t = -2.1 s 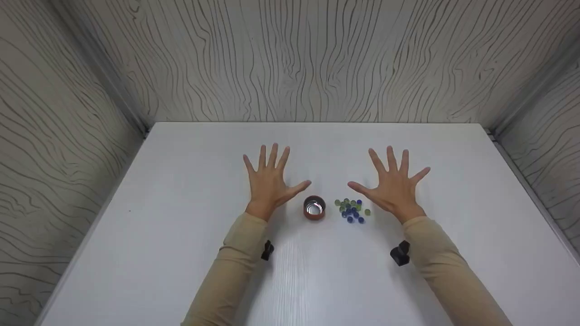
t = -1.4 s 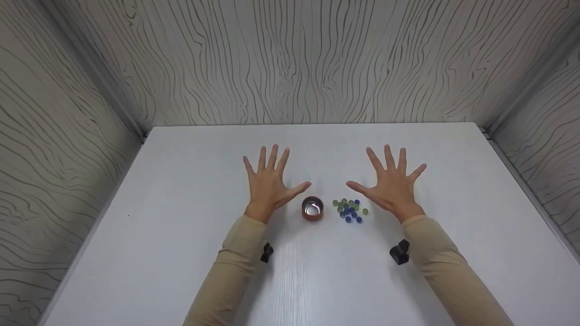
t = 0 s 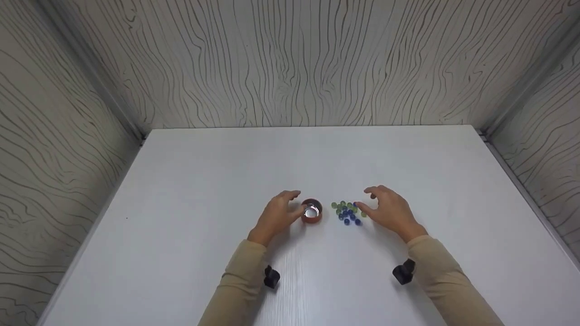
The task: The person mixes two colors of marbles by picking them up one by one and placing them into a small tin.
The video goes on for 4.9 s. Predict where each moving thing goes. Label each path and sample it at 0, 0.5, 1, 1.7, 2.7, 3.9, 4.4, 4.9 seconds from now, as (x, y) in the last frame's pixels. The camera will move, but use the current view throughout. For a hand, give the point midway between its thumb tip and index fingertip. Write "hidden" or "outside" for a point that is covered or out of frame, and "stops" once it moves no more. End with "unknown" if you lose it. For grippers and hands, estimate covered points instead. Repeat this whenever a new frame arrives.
left hand: (310, 207) (314, 214) (317, 217) (320, 217) stops
right hand: (368, 206) (370, 213) (373, 219) (372, 222) (373, 222) (370, 220) (370, 219) (366, 217)

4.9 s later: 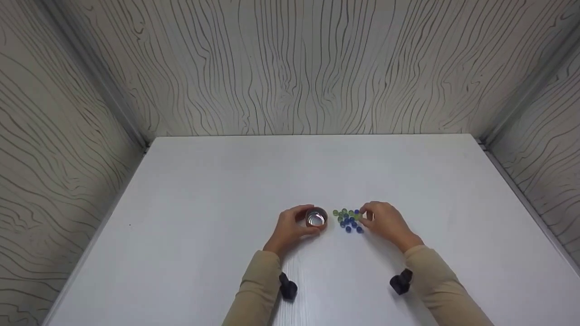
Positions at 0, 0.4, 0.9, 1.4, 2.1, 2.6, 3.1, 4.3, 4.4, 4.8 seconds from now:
green glass marble: (360, 216) (353, 215) (346, 214) (340, 213) (333, 214) (327, 215) (325, 215) (310, 223) stops
right hand: (367, 225) (360, 225) (352, 223) (346, 223) (340, 223) (334, 224) (333, 224) (339, 226) (340, 226) (345, 225)

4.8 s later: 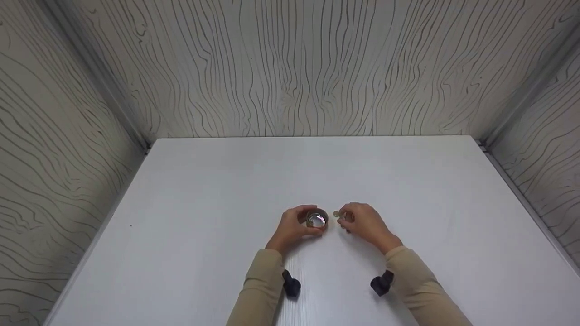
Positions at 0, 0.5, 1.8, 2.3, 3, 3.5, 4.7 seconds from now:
right hand: (345, 227) (351, 226) (368, 234) stops

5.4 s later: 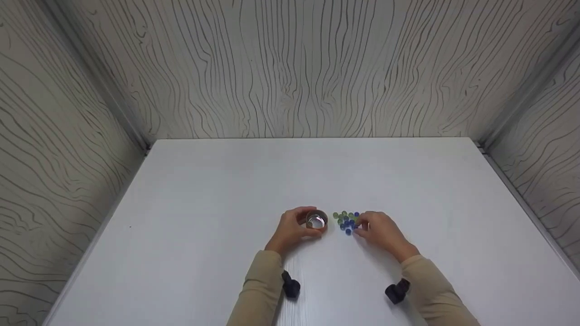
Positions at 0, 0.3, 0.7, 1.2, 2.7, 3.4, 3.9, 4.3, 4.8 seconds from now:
blue glass marble: (356, 226) (354, 225) (351, 224) (347, 223) (328, 221) (323, 221) (323, 221) (321, 226) (321, 226)
right hand: (363, 237) (359, 235) (357, 234) (353, 233) (335, 231) (331, 230) (332, 231) (335, 230) (341, 231)

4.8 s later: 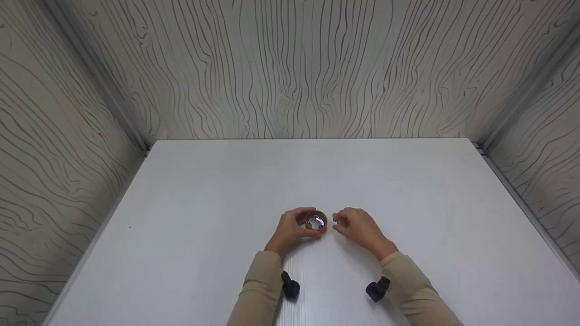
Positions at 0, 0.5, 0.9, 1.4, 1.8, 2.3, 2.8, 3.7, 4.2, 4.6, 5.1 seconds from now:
right hand: (341, 231) (347, 231) (355, 229) (362, 227) (366, 225) stops

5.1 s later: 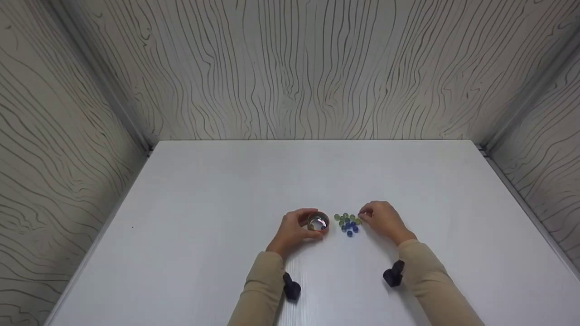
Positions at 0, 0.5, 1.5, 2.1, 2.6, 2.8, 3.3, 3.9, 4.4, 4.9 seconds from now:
blue glass marble: (360, 215) (358, 214) (350, 214) (343, 214) (337, 216) (336, 217) (331, 218) (328, 219) stops
right hand: (367, 223) (366, 222) (357, 222) (351, 223) (345, 226) (342, 227) (338, 226) (336, 228) stops

